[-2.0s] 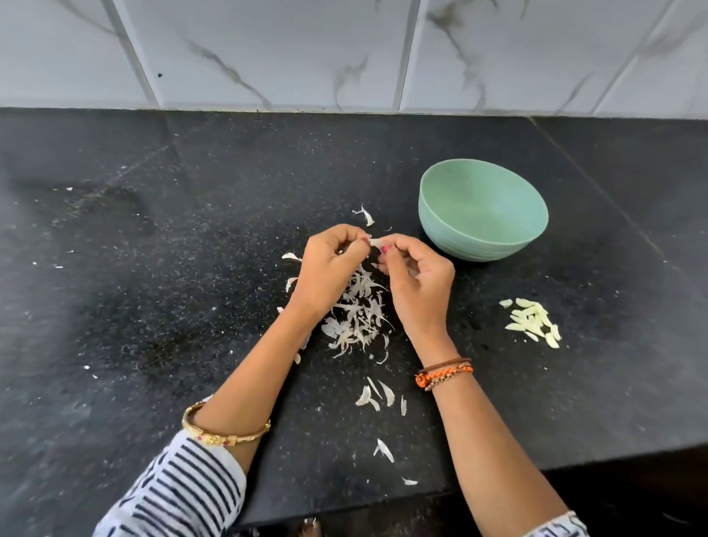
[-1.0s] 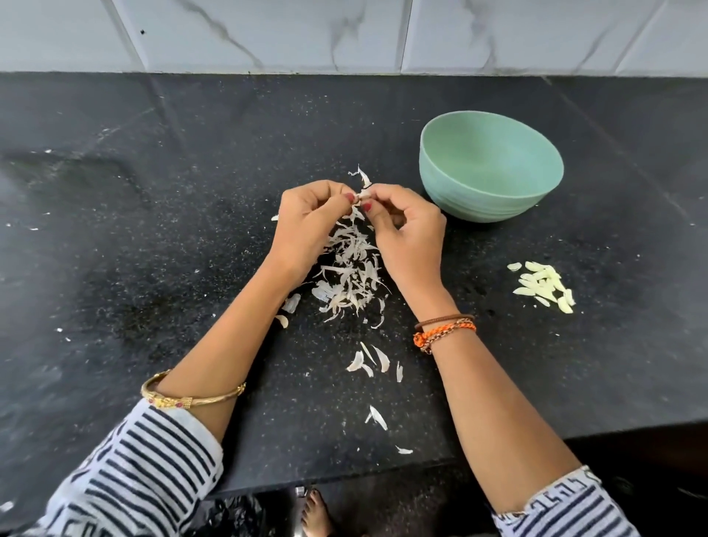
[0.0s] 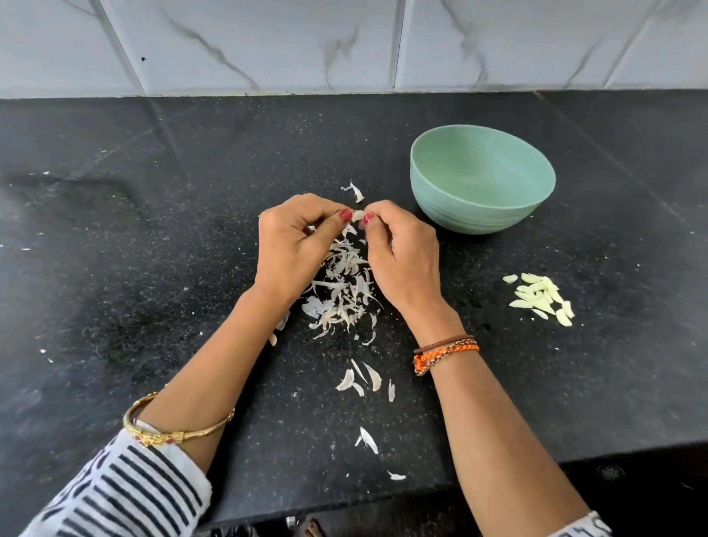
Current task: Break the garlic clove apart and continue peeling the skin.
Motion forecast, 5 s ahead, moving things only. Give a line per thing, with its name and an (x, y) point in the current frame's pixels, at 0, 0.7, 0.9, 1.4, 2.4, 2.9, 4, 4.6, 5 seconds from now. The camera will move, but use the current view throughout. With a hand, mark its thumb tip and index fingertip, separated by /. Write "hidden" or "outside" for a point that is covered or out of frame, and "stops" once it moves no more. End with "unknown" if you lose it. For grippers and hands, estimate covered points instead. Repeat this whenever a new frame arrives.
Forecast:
left hand: (344, 208)/(354, 206) (352, 204)/(358, 199) (358, 208)/(368, 199) (353, 213)/(359, 216) (359, 212)/(362, 215) (348, 206)/(353, 210) (362, 214)/(371, 209) (328, 195)/(334, 204) (360, 208)/(356, 203)
right hand: (374, 213)/(362, 223) (374, 207)/(358, 213) (377, 207)/(362, 214) (380, 204)/(369, 225) (381, 205)/(372, 226) (371, 203)/(352, 215) (367, 200)/(362, 205) (355, 209)/(351, 216) (375, 198)/(369, 196)

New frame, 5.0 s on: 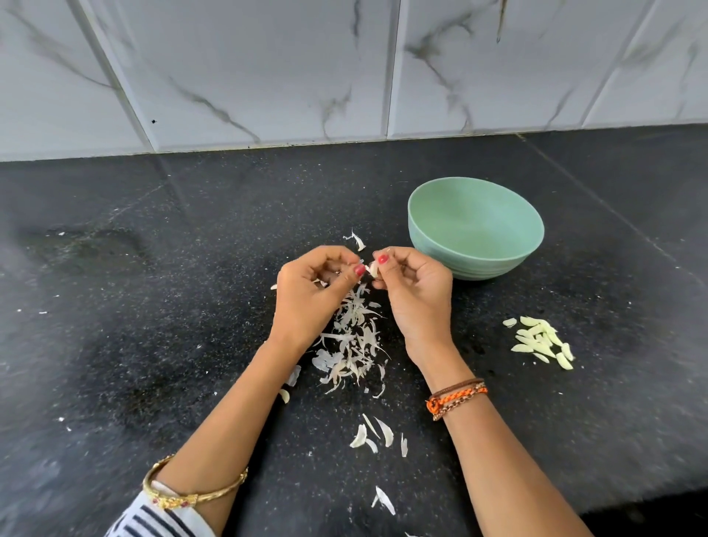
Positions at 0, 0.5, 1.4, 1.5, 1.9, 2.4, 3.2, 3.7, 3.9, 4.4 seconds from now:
small garlic clove: (373, 269) (366, 265) (367, 270) (366, 269) (364, 271) (350, 258) (357, 261) (365, 270) (366, 267) (332, 243)
left hand: (363, 264)/(360, 260) (364, 267)/(367, 270) (359, 273)/(368, 282) (358, 272)/(364, 288) (358, 266)/(350, 293) (343, 253)/(356, 275) (351, 260)/(352, 266) (358, 268)/(356, 275) (363, 266)/(364, 274) (329, 242)/(343, 265)
right hand: (377, 253)/(372, 253) (374, 258)/(365, 256) (373, 272)/(364, 285) (372, 271)/(364, 285) (371, 269)/(367, 287) (374, 262)/(366, 265) (364, 267)/(356, 259) (368, 272)/(366, 287) (369, 266)/(366, 288) (376, 258)/(375, 289)

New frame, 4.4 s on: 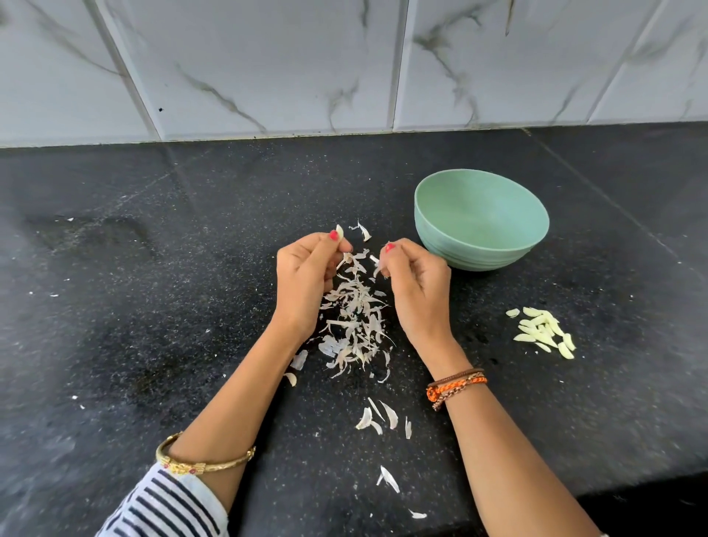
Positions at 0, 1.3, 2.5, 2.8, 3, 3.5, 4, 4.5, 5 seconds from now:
small garlic clove: (340, 231) (375, 258) (369, 255) (372, 256) (374, 256) (382, 249) (375, 258) (363, 251) (368, 250)
left hand: (336, 230)/(351, 253) (371, 255)/(370, 259) (367, 252)/(371, 245) (364, 256)/(372, 246) (365, 257)/(363, 249) (367, 248)/(373, 254) (374, 250)/(375, 236) (356, 246)/(366, 240) (360, 252)/(366, 243)
right hand: (383, 246)/(381, 277) (380, 250)/(377, 243) (370, 250)/(366, 251) (376, 253)/(369, 252) (380, 248)/(375, 248) (387, 241)/(377, 246) (377, 241)/(370, 280) (368, 253)/(364, 238) (380, 246)/(373, 245)

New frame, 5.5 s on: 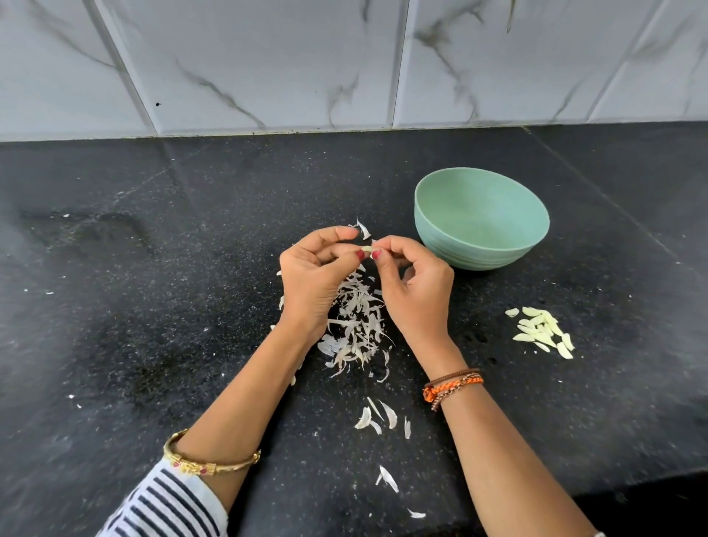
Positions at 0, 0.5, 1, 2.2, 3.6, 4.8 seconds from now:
small garlic clove: (367, 249) (385, 237) (376, 245) (503, 329) stops
left hand: (360, 252)/(358, 237) (343, 248)/(356, 246) (348, 253)/(363, 236) (335, 258)/(348, 244) (312, 268)/(316, 254) (259, 249)/(269, 242)
right hand: (380, 245)/(371, 244) (384, 241)/(378, 240) (379, 248)/(377, 246) (545, 312)/(535, 292) (370, 272)/(352, 249) (362, 259)/(351, 244)

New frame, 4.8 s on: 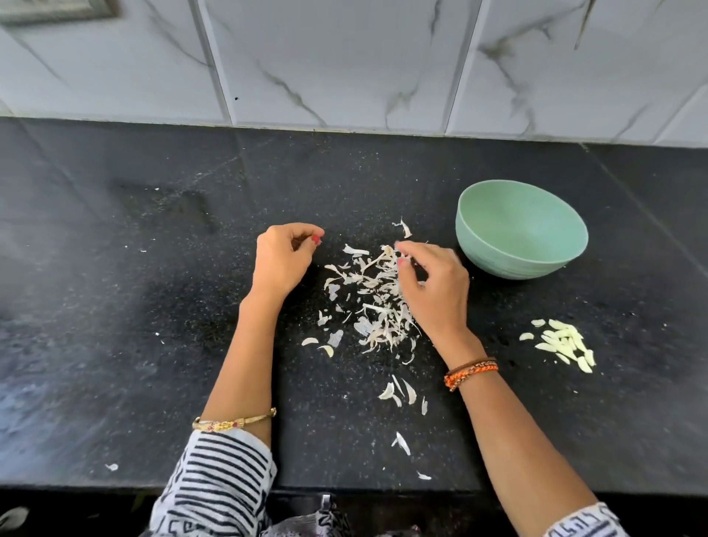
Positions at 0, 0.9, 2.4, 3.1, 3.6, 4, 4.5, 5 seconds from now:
small garlic clove: (327, 350) (327, 350) (384, 246) (388, 245) (401, 241) (399, 234) (396, 236) (393, 241)
left hand: (311, 236)/(321, 230) (308, 235)/(317, 229) (378, 247)/(385, 240) (378, 246)/(379, 260) (390, 243)/(399, 253) (374, 232)/(365, 258) (390, 239)/(391, 240) (389, 244)/(388, 243)
right hand: (402, 255)/(393, 241) (312, 334)/(317, 321) (391, 241)/(379, 243) (394, 242)/(382, 241) (409, 232)/(397, 235) (402, 233)/(400, 222) (395, 234)/(394, 231) (390, 239)/(385, 240)

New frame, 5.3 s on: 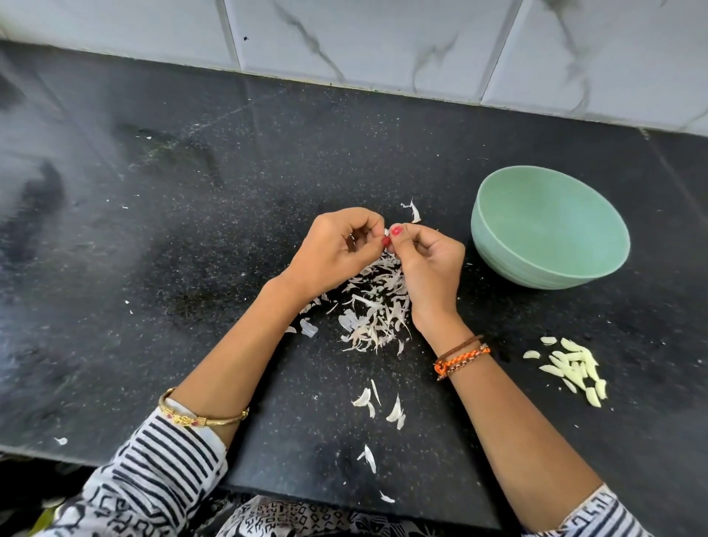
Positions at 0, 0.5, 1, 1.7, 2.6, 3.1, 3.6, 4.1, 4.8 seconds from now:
small garlic clove: (387, 234) (392, 232) (406, 227) (397, 227) (391, 222) (385, 220) (393, 219) (385, 224) (369, 210)
left hand: (387, 236)/(383, 243) (375, 223)/(374, 229) (387, 217)/(378, 230) (393, 221)/(398, 224) (385, 214)/(390, 231) (375, 208)/(386, 215) (384, 213)/(391, 220) (382, 222)/(386, 232) (362, 204)/(361, 220)
right hand: (390, 226)/(383, 233) (393, 221)/(393, 239) (410, 216)/(411, 239) (403, 219)/(398, 222) (390, 226)/(395, 228) (386, 223)/(387, 218) (397, 219)/(395, 223) (394, 222)/(388, 227) (377, 230)/(388, 238)

